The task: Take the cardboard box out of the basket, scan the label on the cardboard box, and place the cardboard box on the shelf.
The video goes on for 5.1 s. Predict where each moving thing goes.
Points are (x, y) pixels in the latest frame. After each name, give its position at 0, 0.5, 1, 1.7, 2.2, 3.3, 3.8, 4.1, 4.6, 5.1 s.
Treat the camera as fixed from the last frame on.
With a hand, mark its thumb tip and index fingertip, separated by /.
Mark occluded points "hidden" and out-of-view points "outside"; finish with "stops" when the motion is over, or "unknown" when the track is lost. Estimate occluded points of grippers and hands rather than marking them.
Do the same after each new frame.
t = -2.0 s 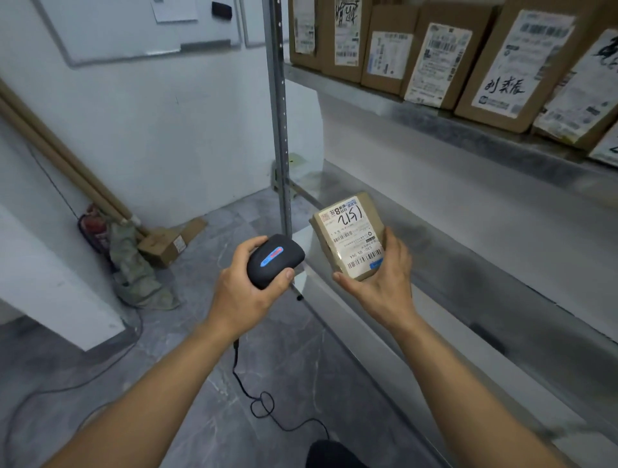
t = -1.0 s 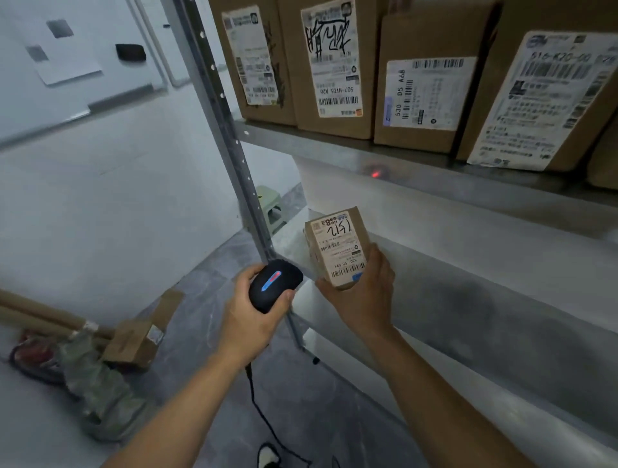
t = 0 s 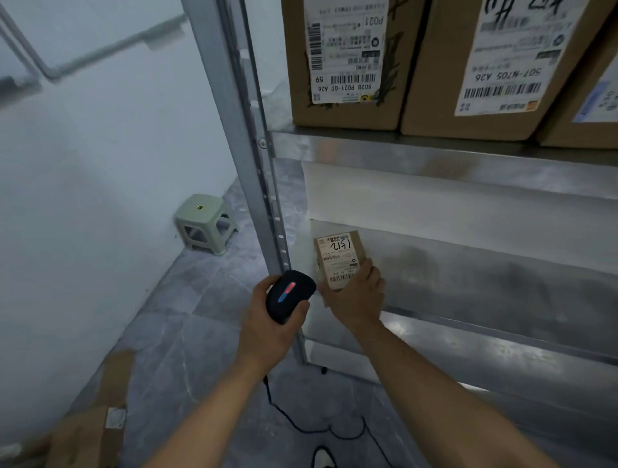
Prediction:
black corded barcode scanner: (290, 294) (287, 285) (355, 281) outside outside outside outside outside outside outside
small cardboard box with blue-cornered label: (340, 260) (329, 249) (320, 248) stops
left hand: (305, 304)/(280, 279) (300, 297)/(280, 270) (368, 295)/(353, 263) outside outside outside outside outside outside outside
right hand: (316, 282)/(369, 260) (310, 269)/(350, 255) (409, 287)/(436, 274) outside outside outside unknown

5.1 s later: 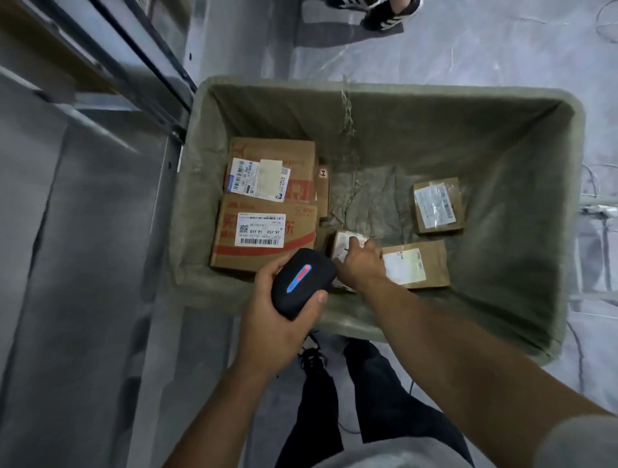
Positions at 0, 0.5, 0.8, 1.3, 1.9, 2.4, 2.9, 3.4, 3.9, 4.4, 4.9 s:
black corded barcode scanner: (303, 282) (307, 266) (305, 265) (296, 282) (200, 411) outside outside hidden hidden hidden hidden
small box with white label and black handwriting: (347, 251) (348, 249) (354, 244) (362, 234) (289, 307) outside outside hidden hidden hidden hidden
left hand: (320, 296)/(294, 259) (324, 279)/(301, 246) (321, 278)/(298, 247) (317, 297)/(287, 265) (238, 419)/(172, 379) outside outside unknown
right hand: (336, 258)/(353, 245) (323, 266)/(356, 240) (333, 263)/(364, 232) (355, 269)/(368, 215) (312, 344)/(291, 250) outside/(132, 461) outside outside outside unknown

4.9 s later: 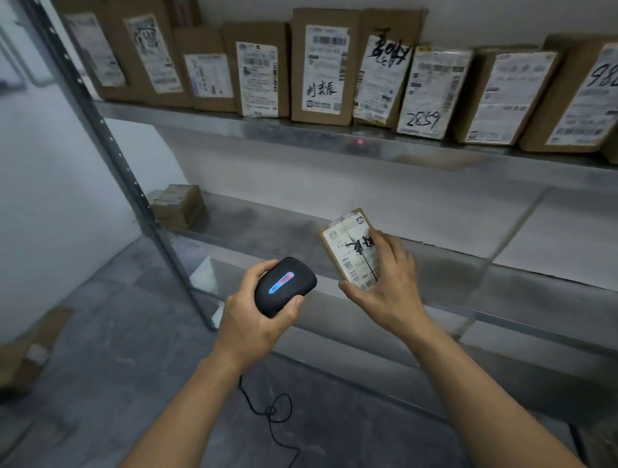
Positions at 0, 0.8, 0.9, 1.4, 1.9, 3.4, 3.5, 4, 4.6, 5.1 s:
black corded barcode scanner: (285, 286) (199, 244) (191, 241) (160, 218) (153, 200) (194, 204) (205, 205) (301, 241) (445, 336) (576, 384)
small box with white label and black handwriting: (353, 250) (257, 227) (249, 227) (223, 217) (221, 210) (212, 216) (212, 216) (212, 216) hidden hidden
left hand: (302, 301)/(282, 264) (214, 249)/(191, 231) (208, 244)/(184, 228) (174, 220)/(154, 208) (163, 208)/(151, 189) (196, 208)/(198, 196) (211, 209)/(210, 196) (301, 249)/(309, 231) (444, 354)/(461, 327) (568, 401)/(594, 379)
right hand: (343, 284)/(372, 230) (245, 245)/(263, 204) (238, 244)/(254, 204) (208, 228)/(228, 196) (198, 213)/(223, 196) (227, 221)/(252, 212) (238, 226)/(263, 217) (329, 275)/(361, 277) (485, 429)/(537, 456) outside

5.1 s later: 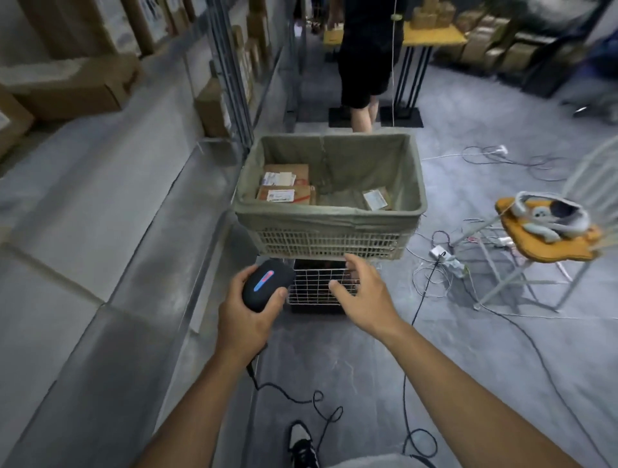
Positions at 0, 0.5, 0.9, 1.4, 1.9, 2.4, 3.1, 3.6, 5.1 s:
black corded barcode scanner: (267, 284) (287, 216) (293, 175) (275, 166) (272, 164) (269, 164) (271, 165) (271, 162) (248, 184)
flat cardboard box with red stripe: (285, 196) (285, 196) (285, 196) (285, 196) (285, 196) (283, 198) (282, 195) (284, 194) (272, 155)
left hand: (281, 293)/(261, 271) (299, 220)/(284, 203) (306, 176)/(288, 168) (285, 167)/(270, 159) (280, 168)/(269, 157) (277, 168)/(264, 157) (279, 169)/(266, 158) (281, 164)/(267, 155) (263, 185)/(237, 175)
right hand: (333, 280)/(345, 254) (341, 224)/(356, 205) (334, 184)/(345, 172) (307, 180)/(317, 168) (295, 191)/(308, 180) (288, 194)/(303, 183) (289, 192)/(303, 183) (297, 192)/(304, 182) (298, 135)/(299, 124)

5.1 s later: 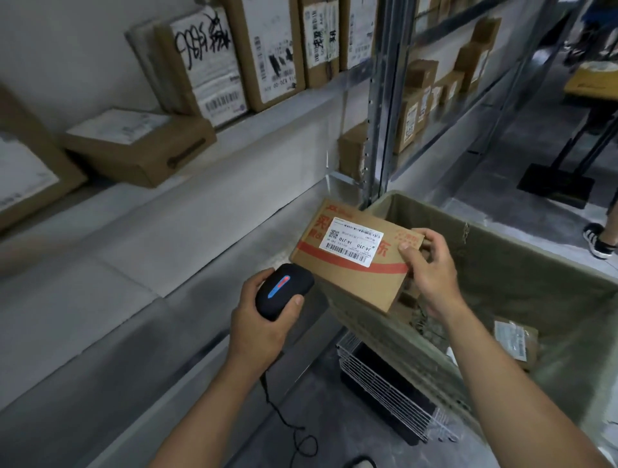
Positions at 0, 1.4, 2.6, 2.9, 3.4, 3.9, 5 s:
black corded barcode scanner: (283, 290) outside outside outside hidden hidden hidden
flat cardboard box with red stripe: (355, 251) (173, 414) (160, 418) (92, 463) outside outside outside
left hand: (302, 299)/(277, 274) outside outside outside unknown
right hand: (402, 242)/(410, 229) (232, 400)/(240, 359) (209, 396)/(211, 359) (150, 456)/(153, 413) outside outside outside

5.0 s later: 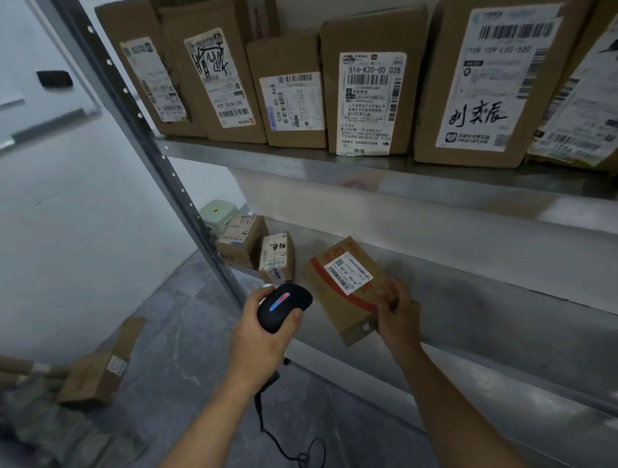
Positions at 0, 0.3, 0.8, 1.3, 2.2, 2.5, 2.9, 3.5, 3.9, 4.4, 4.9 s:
black corded barcode scanner: (284, 306) (265, 284) (240, 269) (246, 267) (394, 324) (502, 387) outside outside outside hidden hidden
flat cardboard box with red stripe: (350, 286) (340, 273) (324, 261) (315, 262) (315, 262) (315, 262) (315, 262) hidden hidden hidden hidden
left hand: (302, 310)/(279, 290) (277, 290)/(261, 271) (251, 275)/(237, 256) (256, 271)/(246, 254) (405, 340)/(397, 307) (515, 414)/(510, 371) outside outside unknown
right hand: (380, 287)/(388, 277) (357, 277)/(367, 273) (324, 259)/(345, 263) (313, 265)/(331, 275) (468, 376)/(493, 378) (583, 465)/outside outside outside unknown

